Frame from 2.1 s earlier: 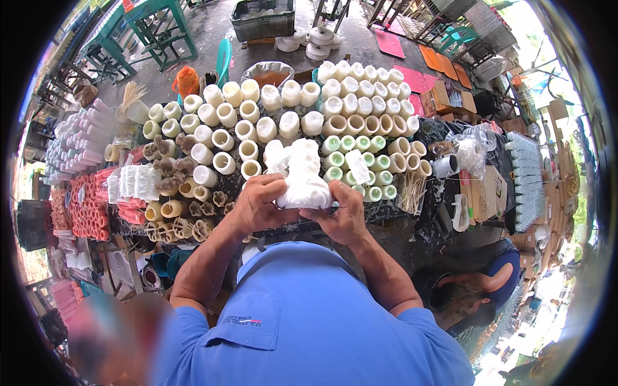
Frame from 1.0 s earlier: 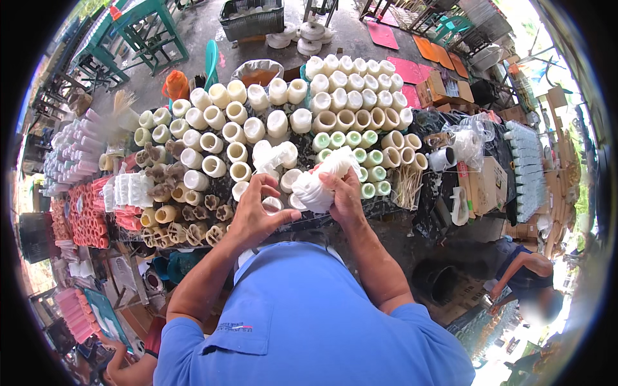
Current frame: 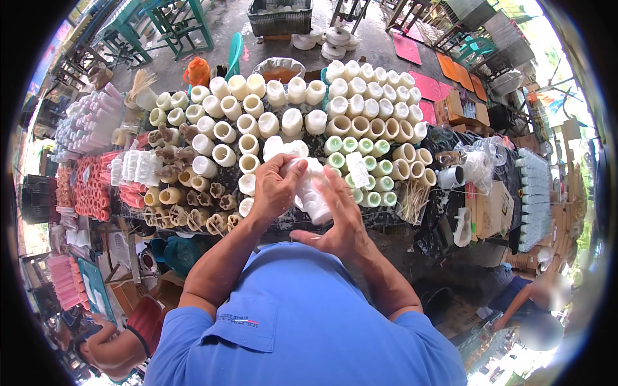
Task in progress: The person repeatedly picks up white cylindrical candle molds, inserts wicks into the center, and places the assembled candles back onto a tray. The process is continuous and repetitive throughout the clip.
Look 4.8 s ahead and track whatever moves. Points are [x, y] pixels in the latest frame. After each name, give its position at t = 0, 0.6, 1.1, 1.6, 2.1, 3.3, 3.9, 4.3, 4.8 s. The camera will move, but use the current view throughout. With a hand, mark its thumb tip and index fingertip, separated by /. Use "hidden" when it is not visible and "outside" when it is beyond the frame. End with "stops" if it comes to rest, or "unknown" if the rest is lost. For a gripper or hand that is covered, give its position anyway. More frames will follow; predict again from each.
white flexible candle mold: [307, 185] [292, 173] [247, 165] [281, 183] [300, 192] [280, 181] [291, 183] [285, 199] [277, 205]
white sculpted candle: [318, 207] [308, 199] [384, 163] [371, 156] stops
left hand: [301, 162]/[303, 165] [273, 135]/[273, 147] [226, 134]/[233, 143] [265, 154]/[272, 159] [291, 168]/[294, 172] [274, 192]/[264, 181] [284, 218]/[276, 173] [297, 211]/[293, 186] [289, 215]/[279, 196]
right hand: [299, 222]/[318, 184] [307, 222]/[321, 174] [372, 169]/[389, 159] [364, 162]/[375, 155] [299, 193]/[302, 177] [291, 184]/[297, 164] [284, 192]/[298, 164] [287, 195]/[292, 186] [404, 198]/[404, 198]

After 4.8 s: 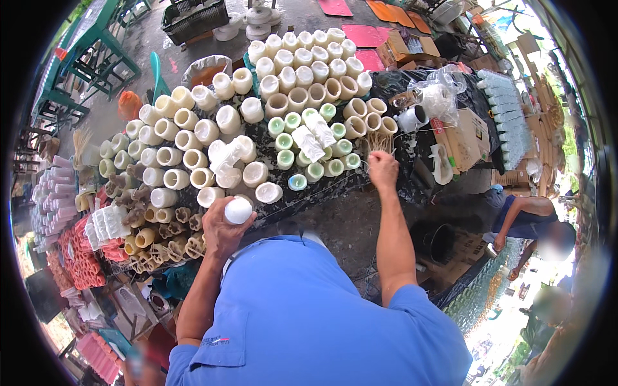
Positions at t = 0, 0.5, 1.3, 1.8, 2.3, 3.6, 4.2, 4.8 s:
white flexible candle mold: [238, 210] [246, 215] [244, 214] [240, 217] [249, 211] [254, 226] [227, 221] [219, 227]
thin cream wick: hidden hidden [392, 150] [395, 134] [409, 132] [276, 171] [282, 220] [265, 243]
left hand: [253, 216]/[236, 201] [262, 222]/[245, 203] [262, 221]/[243, 202] [258, 224]/[239, 205] [266, 220]/[252, 198] [266, 245]/[260, 213] [240, 229]/[234, 210] [231, 229]/[217, 212]
right hand: [368, 156]/[368, 155] [374, 150]/[375, 152] [387, 149]/[389, 151] [381, 136]/[382, 136] [414, 127]/[413, 128] [264, 176]/[264, 178] [245, 221]/[245, 215] [228, 232]/[223, 232]

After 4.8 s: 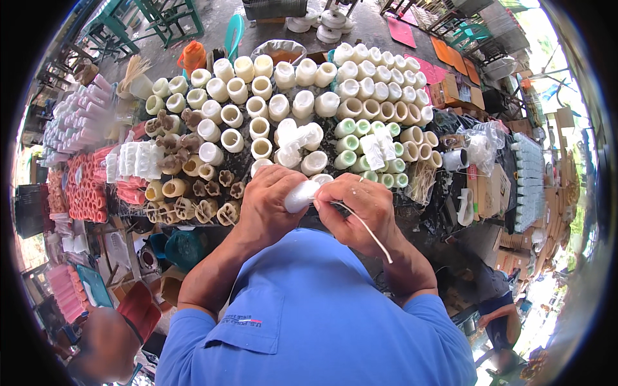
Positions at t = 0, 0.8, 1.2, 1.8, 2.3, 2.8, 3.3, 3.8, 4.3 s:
white flexible candle mold: [299, 196] [301, 193] [301, 192] [260, 151] [268, 169] [289, 179] [273, 185] [259, 192] [258, 189]
thin cream wick: [359, 220] [342, 208] [343, 197] hidden hidden hidden hidden hidden hidden
left hand: [308, 201]/[306, 181] [311, 200]/[305, 174] [308, 198]/[302, 171] [238, 141]/[259, 139] [244, 148]/[264, 144] [264, 167]/[264, 162] [245, 181]/[249, 177] [235, 191]/[237, 185] [231, 192]/[237, 189]
right hand: [320, 201]/[322, 199] [315, 198]/[317, 192] [314, 196]/[316, 188] [296, 174]/[298, 164] [274, 180]/[272, 171] [305, 191]/[301, 176] [302, 187]/[298, 183] [281, 190]/[276, 187] [275, 184]/[272, 181]

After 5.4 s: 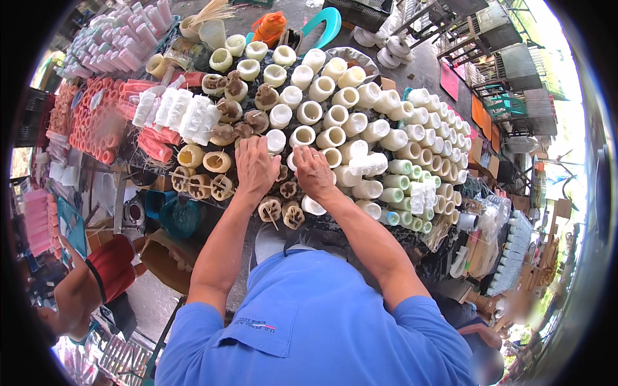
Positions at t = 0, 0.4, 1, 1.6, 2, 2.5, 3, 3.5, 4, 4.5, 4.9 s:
white flexible candle mold: [275, 141] [276, 140] [354, 209] [374, 210] [374, 215] [361, 212] [390, 219] [410, 212] [414, 210] [401, 223] [396, 222]
white sculpted candle: hidden hidden hidden hidden hidden hidden [397, 199] [416, 187] [424, 186] [408, 196] [398, 195]
left hand: [276, 157]/[266, 142] [281, 154]/[269, 142] [350, 224]/[359, 190] [372, 217]/[371, 199] [368, 207]/[365, 206] [352, 200]/[345, 202] [375, 232]/[397, 195] [389, 234]/[404, 192] [389, 226]/[407, 192] [384, 236]/[390, 213] [382, 232]/[380, 226]
right hand: [299, 171]/[297, 148] [318, 194]/[325, 176] [369, 216]/[363, 207] [385, 208]/[380, 205] [387, 210]/[379, 215] [376, 208]/[372, 215] [400, 208]/[389, 214] [399, 241]/[425, 200] [404, 229]/[423, 205] [389, 240]/[411, 221] [389, 229]/[405, 227]

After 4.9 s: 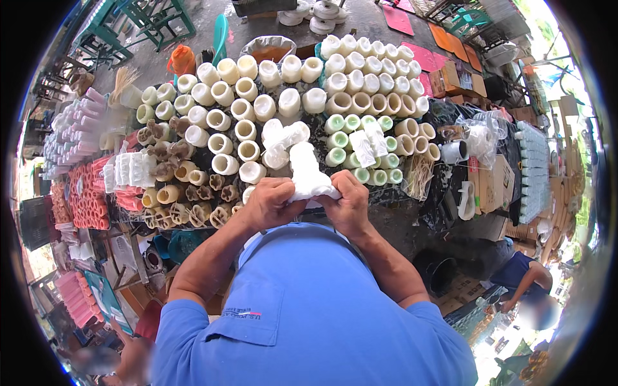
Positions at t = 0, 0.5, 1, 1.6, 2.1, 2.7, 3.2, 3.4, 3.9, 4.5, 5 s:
white flexible candle mold: [313, 188] [299, 200] [325, 196] [341, 193] [340, 194] [332, 162] [323, 162] [327, 160] [323, 150] stops
white sculpted candle: [304, 159] [292, 164] [226, 153] [283, 160] [300, 161] stops
left hand: [302, 204]/[291, 200] [299, 171]/[303, 165] [235, 153]/[234, 145] [288, 176]/[289, 154] [296, 179]/[292, 154] [318, 167]/[317, 153] [317, 146]/[320, 150] [318, 141]/[323, 146] [316, 127]/[323, 135] [321, 142]/[328, 139] [308, 133]/[312, 129]
right hand: [312, 198]/[330, 190] [315, 201]/[318, 197] [330, 196]/[339, 196] [348, 197]/[350, 177] [351, 199]/[350, 180] [340, 172]/[344, 160] [346, 163]/[334, 155] [349, 151]/[332, 142] [346, 141]/[329, 138] [352, 130]/[340, 133] [352, 134]/[342, 133]

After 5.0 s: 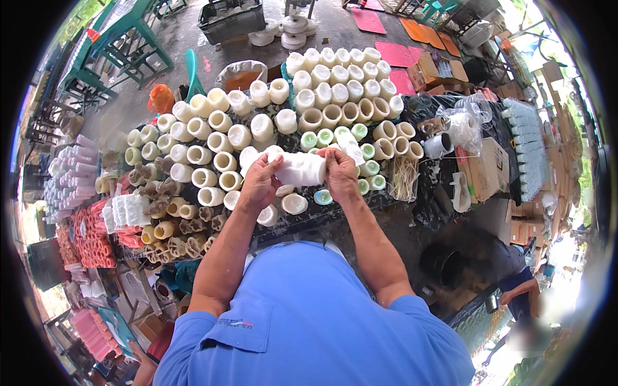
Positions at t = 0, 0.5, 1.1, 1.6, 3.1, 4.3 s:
white flexible candle mold: [300, 169] [316, 169] [282, 195] [297, 210] [269, 234] [266, 230]
thin cream wick: hidden hidden hidden [405, 168] [338, 222] [296, 232]
left hand: [279, 157]/[284, 151] [287, 194]/[277, 150] [276, 188]/[266, 166] [306, 222]/[309, 194] [283, 242]/[273, 223] [276, 237]/[264, 210]
right hand: [322, 150]/[313, 151] [303, 182]/[315, 152] [406, 181]/[406, 183] [395, 174]/[391, 172] [287, 242]/[285, 233] [274, 235]/[270, 228]

